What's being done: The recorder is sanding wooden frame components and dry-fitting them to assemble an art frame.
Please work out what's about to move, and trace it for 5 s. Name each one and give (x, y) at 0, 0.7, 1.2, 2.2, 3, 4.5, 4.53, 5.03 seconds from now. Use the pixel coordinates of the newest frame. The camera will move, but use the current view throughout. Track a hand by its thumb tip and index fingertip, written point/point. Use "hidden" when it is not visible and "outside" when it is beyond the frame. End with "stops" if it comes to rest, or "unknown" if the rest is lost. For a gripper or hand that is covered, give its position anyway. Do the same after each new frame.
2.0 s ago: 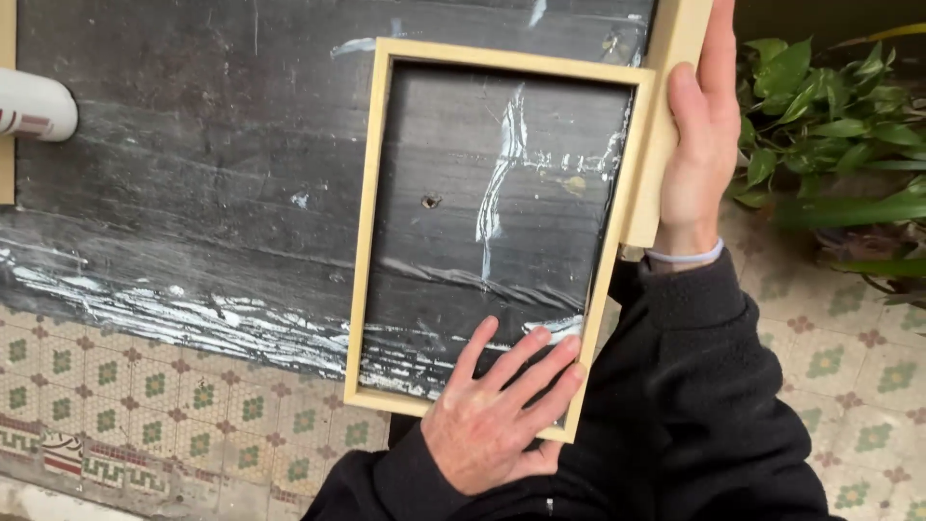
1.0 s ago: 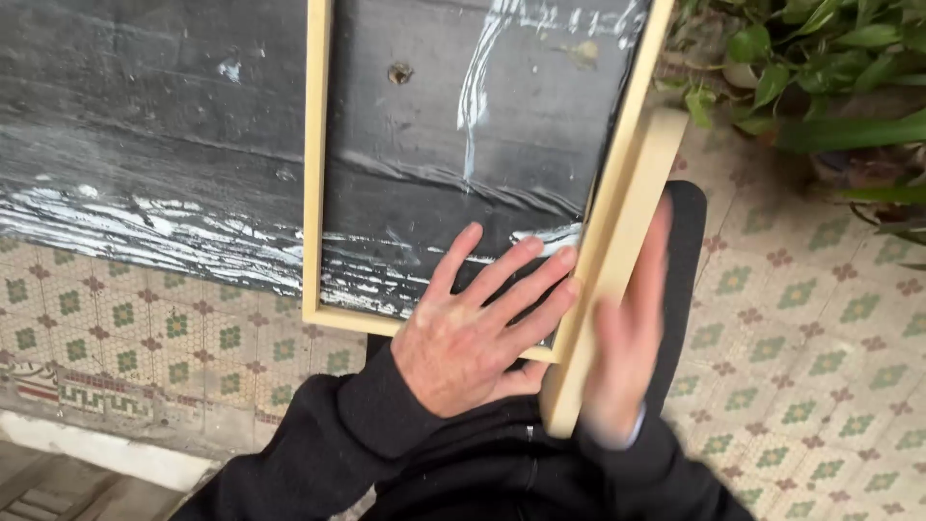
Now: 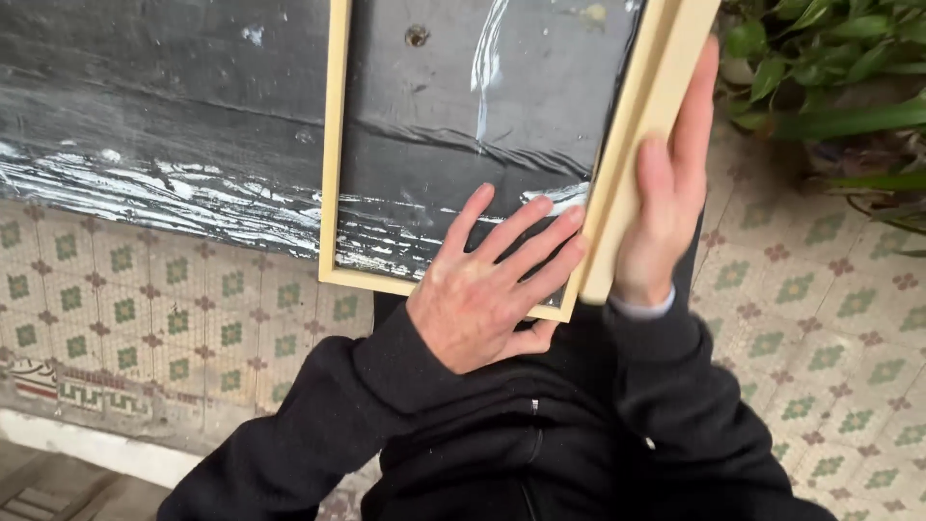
rectangular wooden frame: (480, 98) (491, 78) (479, 87) (473, 89) (557, 77) (487, 85) (487, 76) (492, 83)
long wooden sanding block: (648, 137) (601, 306) (714, 49) (673, 277) (620, 236) (648, 142) (626, 206) (643, 138)
left hand: (553, 326)/(580, 237) (565, 327)/(590, 234) (559, 314)/(568, 243) (545, 322)/(565, 299) (595, 312)/(645, 166) (530, 311)/(578, 231) (531, 309)/(577, 231) (537, 306)/(584, 229)
right hand: (648, 159)/(697, 82) (611, 284)/(645, 212) (769, 4)/outside (690, 268)/(699, 226) (629, 234)/(647, 174) (651, 143)/(704, 45) (639, 187)/(686, 99) (632, 133)/(696, 37)

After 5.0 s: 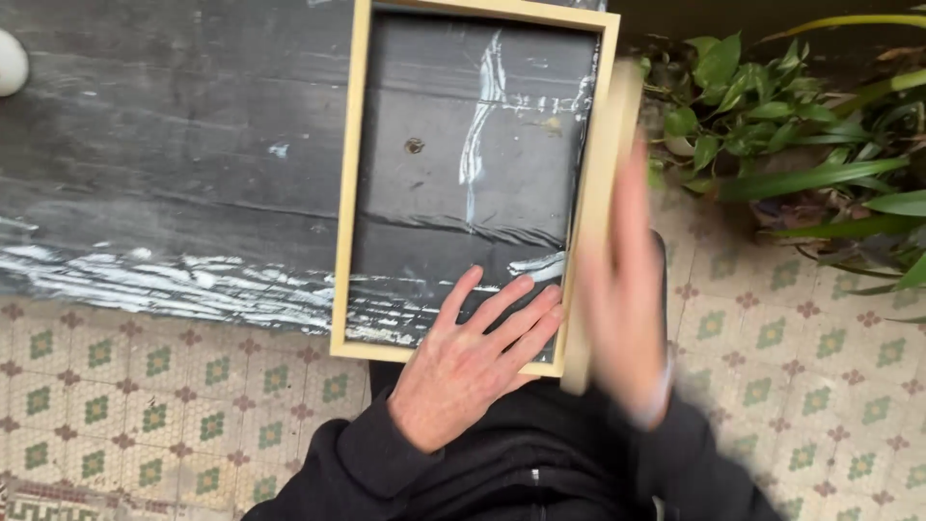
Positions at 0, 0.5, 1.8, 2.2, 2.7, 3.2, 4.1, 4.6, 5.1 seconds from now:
rectangular wooden frame: (470, 184) (460, 183) (473, 187) (465, 184) (435, 228) (426, 243) (419, 222) (422, 226) (406, 224)
long wooden sanding block: (602, 224) hidden (703, 355) (706, 355) (686, 355) (591, 380) (588, 369) (596, 354) (591, 306)
left hand: (528, 377)/(561, 303) (522, 382)/(557, 307) outside (540, 265)/(551, 255) (489, 114)/(520, 102) (478, 173)/(527, 120) (528, 364)/(547, 340) (529, 373)/(568, 303) (531, 366)/(563, 298)

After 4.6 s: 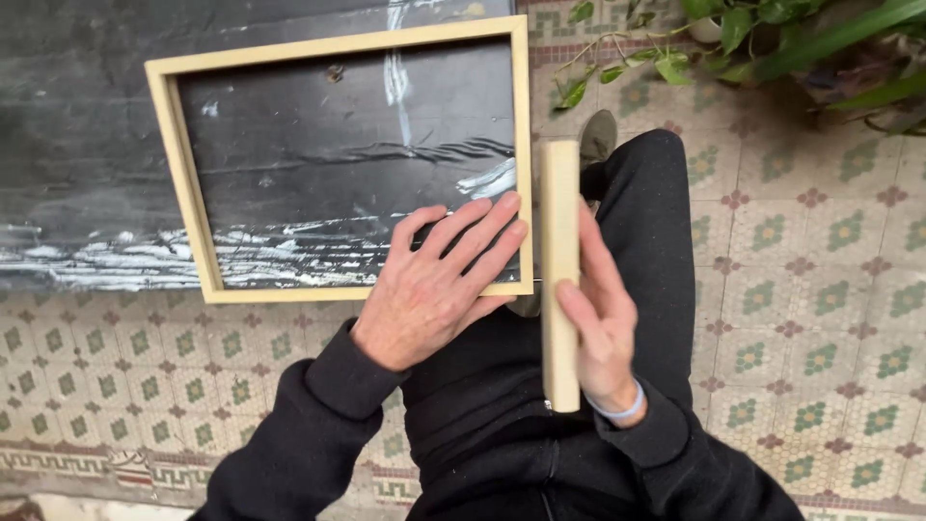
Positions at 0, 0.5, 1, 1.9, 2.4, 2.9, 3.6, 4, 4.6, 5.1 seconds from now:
rectangular wooden frame: (352, 166) (342, 169) (341, 168) (344, 168) (368, 161) (369, 166) (368, 180) (353, 185) (361, 179) (358, 159)
long wooden sanding block: (561, 275) (541, 222) (534, 236) (536, 258) (550, 240) (532, 115) (555, 238) (535, 180) (533, 124) (531, 191)
left hand: (498, 306)/(516, 222) (500, 298)/(511, 218) (497, 301)/(504, 218) (495, 302)/(509, 216) (496, 297)/(509, 224) (494, 303)/(494, 236) (501, 304)/(504, 236) (502, 296)/(510, 222) (507, 287)/(509, 210) (506, 288)/(506, 208)
right hand: (558, 285)/(573, 210) (534, 221)/(561, 144) (527, 220)/(561, 135) (532, 232)/(556, 152) (536, 220)/(558, 138) (530, 158)/(549, 65) (543, 230)/(563, 141) (531, 154)/(551, 75) (516, 101)/(554, 18) (521, 169)/(561, 87)

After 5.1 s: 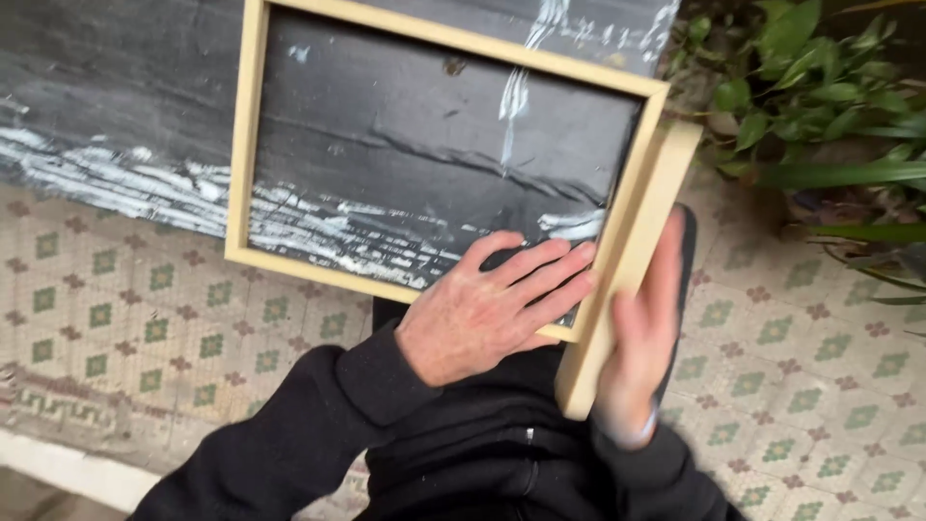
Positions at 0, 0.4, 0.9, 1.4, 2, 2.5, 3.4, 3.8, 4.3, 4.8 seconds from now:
rectangular wooden frame: (438, 166) (439, 169) (434, 169) (427, 172) (430, 172) (432, 166) (435, 189) (429, 178) (430, 200) (430, 181)
long wooden sanding block: (629, 269) (636, 261) (650, 195) (602, 331) (655, 174) (677, 135) (651, 229) (663, 183) (781, 109) (623, 315)
left hand: (553, 343)/(587, 271) (554, 346)/(590, 272) (550, 351)/(588, 276) (553, 351)/(589, 277) (547, 351)/(587, 280) (553, 345)/(595, 277) (552, 358)/(589, 286) (549, 361)/(583, 280) (547, 363)/(581, 281) (554, 357)/(588, 267)
right hand: (640, 253)/(686, 175) (630, 270)/(678, 202) (640, 247)/(689, 178) (610, 324)/(658, 248) (651, 204)/(700, 132) (674, 154)/(729, 91) (639, 239)/(693, 167) (634, 228)/(677, 161) (788, 93)/(831, 23) (636, 329)/(660, 269)

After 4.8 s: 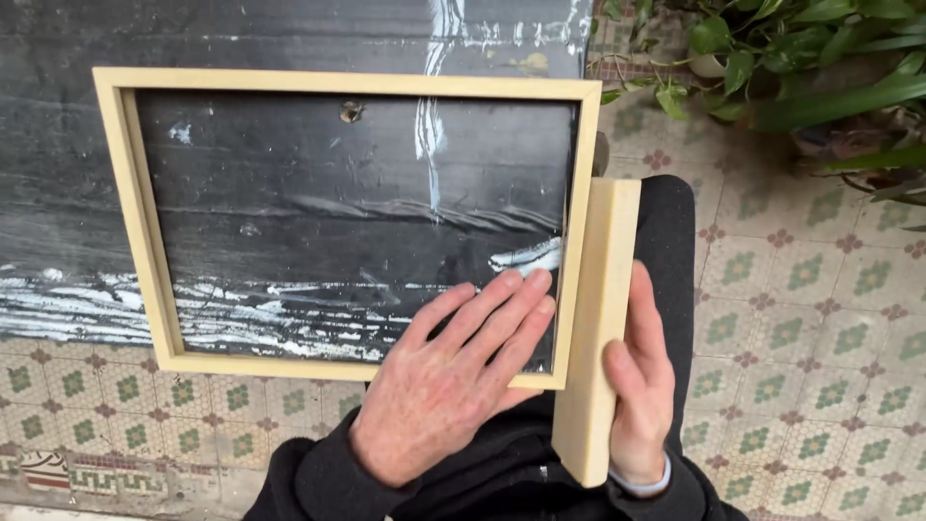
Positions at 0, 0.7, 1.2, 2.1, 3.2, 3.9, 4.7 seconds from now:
rectangular wooden frame: (350, 229) (356, 244) (350, 245) (380, 261) (391, 247) outside (403, 136)
long wooden sanding block: (599, 330) (588, 335) (579, 274) (714, 274) (698, 289) (711, 308) (633, 364)
left hand: (526, 395)/(543, 297) (525, 406)/(538, 313) (517, 404)/(533, 315) (529, 337)/(527, 320) (454, 126)/(463, 70) outside (229, 28)/(200, 7)
right hand: (614, 347)/(634, 270) (582, 339)/(627, 248) (572, 317)/(594, 250) (711, 280)/(746, 227) (696, 295)/(723, 242) (704, 315)/(735, 254) (644, 375)/(665, 291)

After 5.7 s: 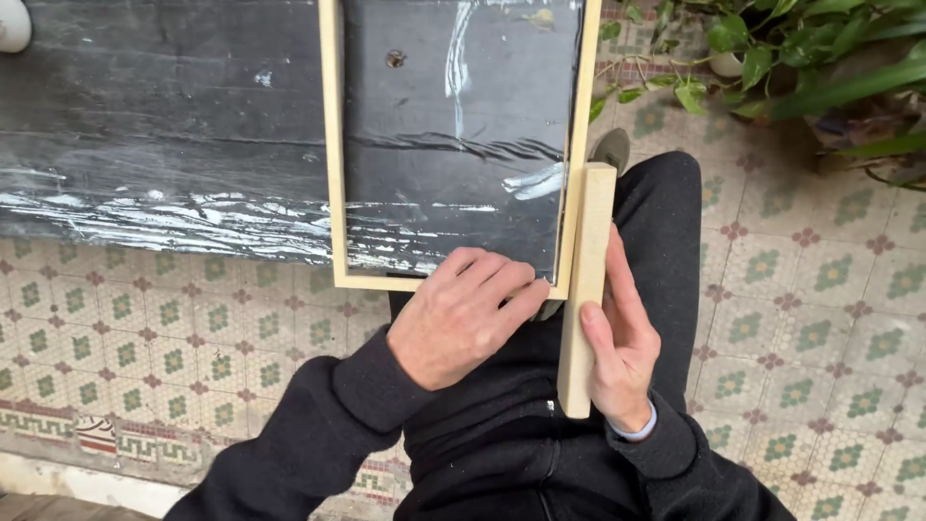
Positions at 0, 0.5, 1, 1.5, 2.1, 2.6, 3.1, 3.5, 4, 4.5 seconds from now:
rectangular wooden frame: (456, 104) (456, 104) (445, 108) (460, 97) (443, 111) (444, 105) (445, 106) (442, 104) (446, 116) (419, 109)
long wooden sanding block: (586, 289) (583, 292) (592, 285) (576, 288) (584, 188) (579, 244) (575, 183) (596, 32) (593, 46) outside
left hand: (525, 312)/(539, 281) (510, 313)/(537, 288) (504, 308)/(527, 286) (542, 299)/(563, 237) (535, 304)/(552, 231) (531, 305)/(548, 219) (524, 306)/(542, 224) (525, 303)/(543, 221) (520, 306)/(539, 225) (524, 309)/(543, 229)
right hand: (588, 307)/(614, 241) (579, 311)/(604, 244) (591, 298)/(608, 235) (572, 304)/(597, 241) (577, 217)/(616, 147) (571, 233)/(613, 160) (575, 166)/(615, 90) (591, 53)/outside outside outside

